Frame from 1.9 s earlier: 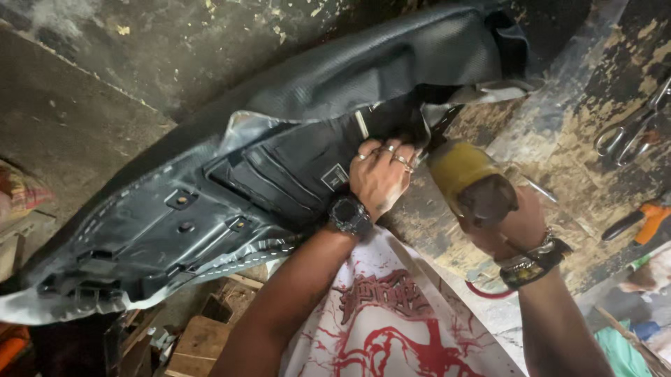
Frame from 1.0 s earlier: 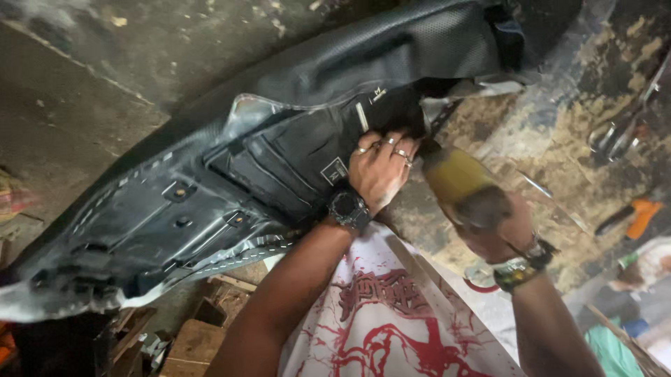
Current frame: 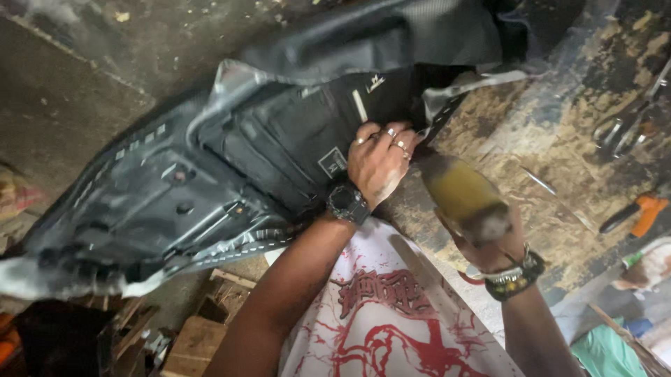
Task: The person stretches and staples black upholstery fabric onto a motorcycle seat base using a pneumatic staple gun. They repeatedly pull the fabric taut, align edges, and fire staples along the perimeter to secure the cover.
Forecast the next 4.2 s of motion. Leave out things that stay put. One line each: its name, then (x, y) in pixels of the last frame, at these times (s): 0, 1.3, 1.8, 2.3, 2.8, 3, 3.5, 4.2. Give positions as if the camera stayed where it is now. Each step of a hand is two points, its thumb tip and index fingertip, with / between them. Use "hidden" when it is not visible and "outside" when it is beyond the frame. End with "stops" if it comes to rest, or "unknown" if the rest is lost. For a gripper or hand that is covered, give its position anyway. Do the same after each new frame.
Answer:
black motorcycle seat with cover: (267, 147) (271, 140) (274, 137) (276, 135) (279, 155) (266, 114) (273, 114) (267, 103)
yellow pneumatic staple gun: (464, 199) (456, 211) (457, 216) (451, 228) (434, 204) (452, 214) (479, 199) (420, 206)
left hand: (412, 142)/(413, 136) (412, 141)/(419, 132) (415, 140)/(417, 131) (418, 138)/(417, 130) (418, 145)/(425, 137) (412, 122)/(407, 118) (380, 123)/(379, 109) (374, 149)/(381, 136)
right hand: (465, 207)/(454, 189) (480, 208)/(450, 192) (469, 223)/(447, 205) (466, 226)/(447, 213) (428, 228)/(439, 218) (434, 227)/(442, 216) (455, 203)/(474, 200) (501, 177)/(522, 168)

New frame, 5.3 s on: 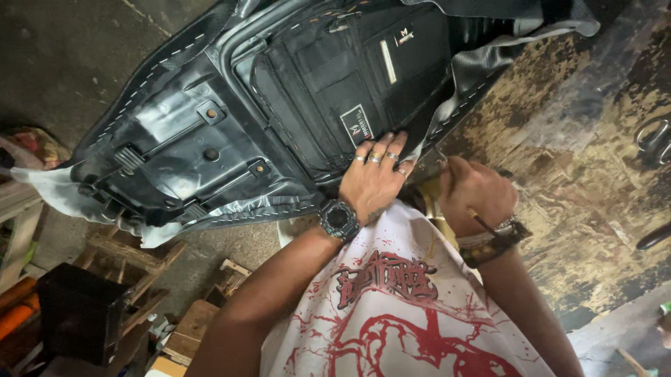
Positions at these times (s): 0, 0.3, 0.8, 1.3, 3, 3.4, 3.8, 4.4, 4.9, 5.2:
black motorcycle seat with cover: (294, 105) (290, 105) (291, 98) (293, 99) (288, 89) (285, 93) (283, 94) (287, 90) (290, 95) (287, 98)
yellow pneumatic staple gun: (430, 204) (430, 204) (430, 204) (430, 204) (430, 204) (430, 204) (430, 204) (430, 204) (430, 204) (455, 203)
thin metal pick tool: (441, 159) (438, 156) (433, 150) (429, 149) (567, 192) stops
orange and black pliers: (656, 237) (656, 237) (656, 237) (656, 237) hidden (491, 146) (477, 146) (631, 172) (611, 221) (611, 221)
left hand: (403, 172)/(409, 157) (401, 172)/(407, 157) (398, 169)/(411, 147) (400, 173)/(412, 149) (398, 170)/(404, 139) (409, 156)/(408, 132) (411, 161)/(410, 136) (420, 167)/(421, 150) (407, 175)/(410, 146) (408, 156)/(402, 147)
right hand: (445, 167)/(449, 165) (438, 162)/(441, 158) (433, 153)/(427, 160) (433, 147)/(424, 165) (610, 179)/(617, 180) (508, 156)/(508, 142) (492, 144)/(500, 132) (598, 180)/(613, 182) (516, 209)/(537, 199) (424, 219)/(489, 185)

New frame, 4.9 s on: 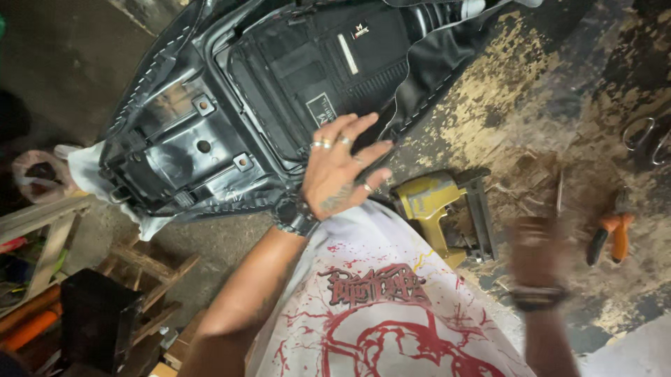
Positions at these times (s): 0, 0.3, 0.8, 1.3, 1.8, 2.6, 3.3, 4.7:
black motorcycle seat with cover: (273, 94) (279, 104) (285, 128) (281, 136) (291, 150) (276, 108) (275, 100) outside
yellow pneumatic staple gun: (443, 209) (439, 205) (445, 219) (442, 209) (429, 179) (483, 199) (470, 193) (453, 199)
left hand: (386, 173)/(387, 143) (393, 159)/(389, 150) (397, 175)/(390, 169) (395, 173)/(392, 168) (398, 185)/(400, 169) (376, 174)/(389, 136) (364, 178)/(357, 125) outside
right hand: (517, 220)/(540, 211) (416, 227)/(483, 192) (447, 250)/(452, 228) (437, 249)/(446, 229) (438, 223)/(441, 212) (469, 219)/(490, 194) (440, 206)/(474, 183) outside

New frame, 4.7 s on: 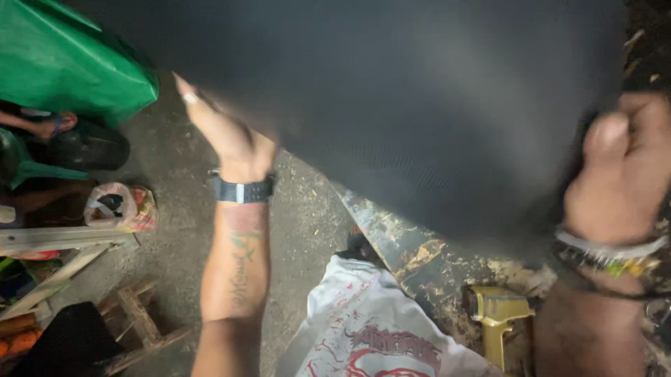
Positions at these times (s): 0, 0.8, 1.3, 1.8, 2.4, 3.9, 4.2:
black motorcycle seat with cover: (409, 105) (447, 167) (418, 124) (413, 117) (469, 128) (436, 121) (431, 126)
left hand: (175, 79)/(215, 39) (262, 183)/(266, 194) (402, 122)/(364, 88) (393, 88)/(374, 82) (396, 139)/(387, 126) (380, 113)/(379, 118) (379, 118)/(378, 130)
right hand: (603, 119)/(590, 122) (546, 78)/(561, 92) unknown

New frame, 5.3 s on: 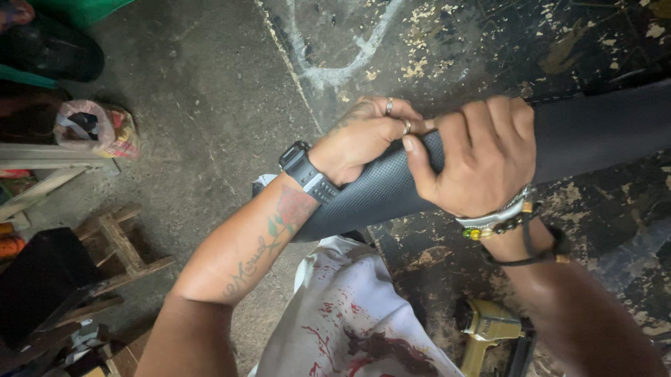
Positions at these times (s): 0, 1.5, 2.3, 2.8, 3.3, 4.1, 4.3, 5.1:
black motorcycle seat with cover: (477, 152) (495, 138) (464, 190) (470, 198) (478, 202) (465, 185) (465, 185) (483, 181)
yellow pneumatic staple gun: (493, 335) (493, 335) (497, 339) (524, 355) (503, 323) (505, 332) (489, 328) (493, 325)
left hand: (420, 127)/(425, 129) (445, 233)/(465, 204) (444, 277)/(458, 255) (449, 278)/(458, 258) (450, 284)/(450, 273) (450, 226)/(462, 216) (428, 225)/(435, 216) (496, 242)/(487, 237)
right hand: (408, 133)/(444, 126) (466, 181)/(480, 196) (479, 341)/(530, 332) (496, 353)/(514, 334) (477, 333)/(489, 309) (483, 337)/(515, 334) (456, 329)/(502, 325) (428, 272)/(495, 248)

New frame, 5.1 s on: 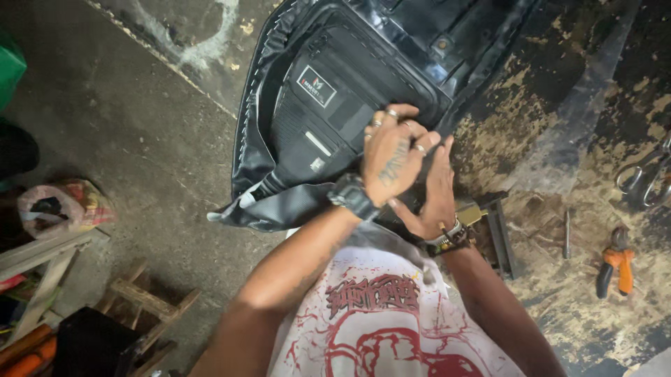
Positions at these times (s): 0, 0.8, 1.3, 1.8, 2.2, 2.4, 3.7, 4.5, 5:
black motorcycle seat with cover: (388, 84) outside outside outside (378, 65) (392, 90) (393, 110) stops
yellow pneumatic staple gun: (477, 228) (477, 228) (477, 228) (477, 228) (477, 228) (477, 228) (500, 217) (499, 220) (485, 207)
left hand: (434, 140)/(425, 140) outside/(317, 15) (319, 15)/(334, 13) (376, 175)/(387, 96) (386, 199)/(415, 160) (390, 192)/(423, 162) (409, 193)/(428, 173) stops
right hand: (390, 200)/(440, 147) (299, 102)/(323, 8) (279, 29)/outside (380, 107)/(393, 88) (408, 148)/(419, 151) (460, 169)/(458, 172) (477, 236)/(483, 210) (471, 238)/(481, 213) (465, 229)/(472, 209)

